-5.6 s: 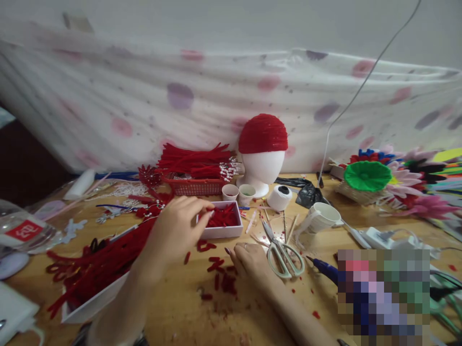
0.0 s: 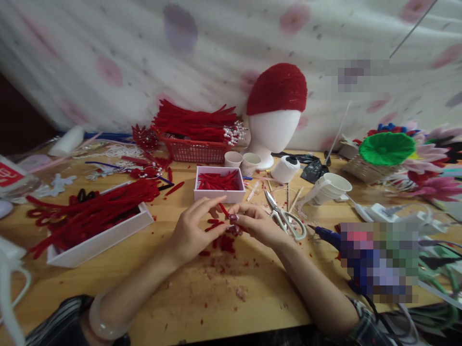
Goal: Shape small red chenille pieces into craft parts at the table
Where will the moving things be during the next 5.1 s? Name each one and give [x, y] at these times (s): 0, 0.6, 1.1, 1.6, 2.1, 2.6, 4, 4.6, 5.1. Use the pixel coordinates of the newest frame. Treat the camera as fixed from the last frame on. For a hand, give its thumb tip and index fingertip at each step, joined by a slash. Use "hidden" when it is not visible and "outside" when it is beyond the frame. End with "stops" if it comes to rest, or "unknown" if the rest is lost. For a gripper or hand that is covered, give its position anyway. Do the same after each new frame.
left hand: [227, 220]/[228, 198] [227, 225]/[233, 200] [229, 228]/[230, 201] [229, 225]/[229, 202] [221, 214]/[221, 214] [219, 210]/[218, 216] [221, 209]/[220, 216] [230, 226]/[230, 197] [229, 225]/[231, 201]
right hand: [231, 217]/[228, 219] [231, 213]/[232, 218] [231, 212]/[233, 218] [232, 211]/[235, 219] [230, 212]/[228, 217] [228, 217]/[220, 220] [222, 222]/[220, 227] [233, 204]/[226, 212] [231, 207]/[224, 217]

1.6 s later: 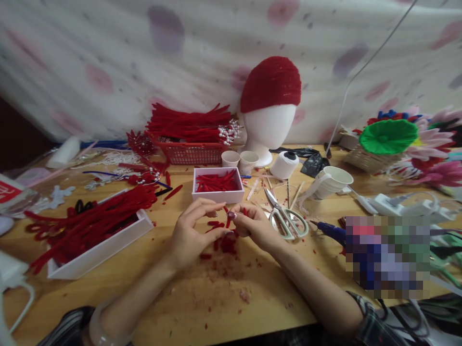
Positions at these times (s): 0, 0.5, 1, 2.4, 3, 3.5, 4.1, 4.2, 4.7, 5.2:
short red chenille piece: [228, 215] [223, 215] [222, 218] [219, 218] [229, 213] [227, 213] [223, 216] [223, 216] [220, 220] [222, 221]
left hand: [228, 227]/[226, 204] [219, 217]/[219, 217] [217, 213]/[217, 219] [219, 211]/[219, 218] [230, 228]/[228, 199] [228, 227]/[229, 203] [218, 212]/[219, 214] [218, 212]/[219, 216] [216, 213]/[218, 218] [217, 215]/[219, 221]
right hand: [230, 214]/[234, 221] [228, 214]/[227, 219] [226, 219]/[219, 223] [221, 224]/[220, 230] [231, 206]/[224, 214] [228, 210]/[223, 220] [225, 219]/[227, 235] [224, 219]/[226, 235] [222, 221]/[218, 229] [225, 223]/[227, 239]

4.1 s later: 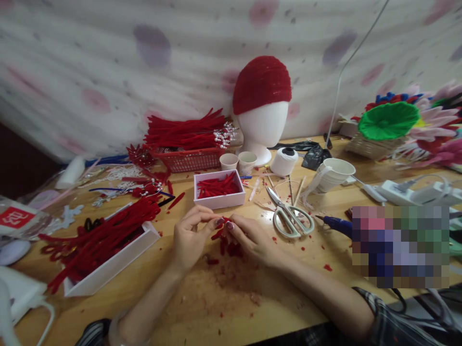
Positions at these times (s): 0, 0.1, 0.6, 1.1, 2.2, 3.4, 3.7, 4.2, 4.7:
left hand: [220, 217]/[221, 219] [220, 218]/[222, 221] [218, 219]/[221, 223] [219, 221]/[222, 227] [219, 218]/[219, 214] [222, 181]/[226, 171] [214, 178]/[219, 171] [214, 181]/[222, 168] [216, 180]/[222, 166]
right hand: [227, 224]/[232, 239] [226, 224]/[231, 239] [225, 226]/[222, 234] [228, 227]/[232, 243] [228, 228]/[225, 231] [239, 206]/[236, 213] [239, 204]/[234, 199] [243, 203]/[238, 199] [230, 180]/[220, 165]

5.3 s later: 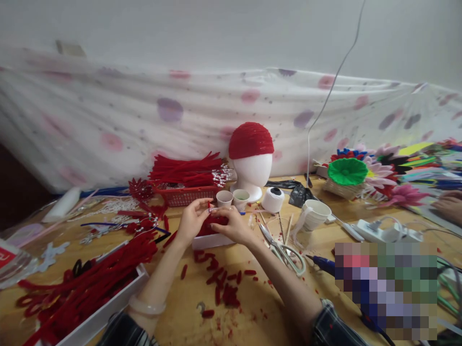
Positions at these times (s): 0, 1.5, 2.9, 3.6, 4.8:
short red chenille piece: [212, 206] [223, 244] [213, 251] [213, 253] [218, 248]
left hand: [213, 210]/[212, 200] [228, 260]/[222, 234] [213, 248]/[212, 249] [215, 248]/[213, 253] [219, 244]/[220, 247]
right hand: [214, 223]/[210, 218] [223, 251]/[226, 254] [217, 257]/[212, 253] [220, 257]/[219, 266] [220, 252]/[220, 256]

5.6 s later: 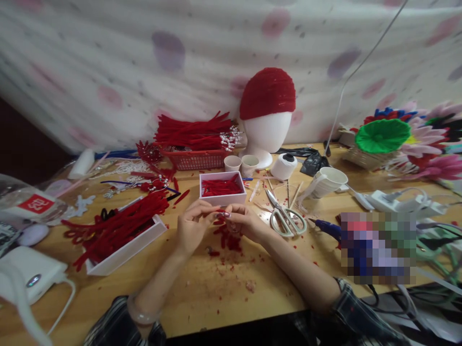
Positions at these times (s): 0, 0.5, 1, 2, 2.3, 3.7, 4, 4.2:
short red chenille piece: hidden hidden hidden hidden [223, 171] [228, 204] stops
left hand: [221, 212]/[220, 209] [215, 207]/[216, 212] [216, 208]/[216, 213] [223, 184]/[228, 176] [225, 175]/[228, 165] [227, 207]/[226, 199] [225, 204]/[223, 206] [225, 202]/[224, 208]
right hand: [225, 215]/[228, 218] [218, 218]/[214, 217] [219, 219]/[216, 222] [234, 202]/[238, 218] [238, 197]/[237, 212] [231, 205]/[232, 213] [229, 205]/[226, 214] [229, 207]/[224, 211]

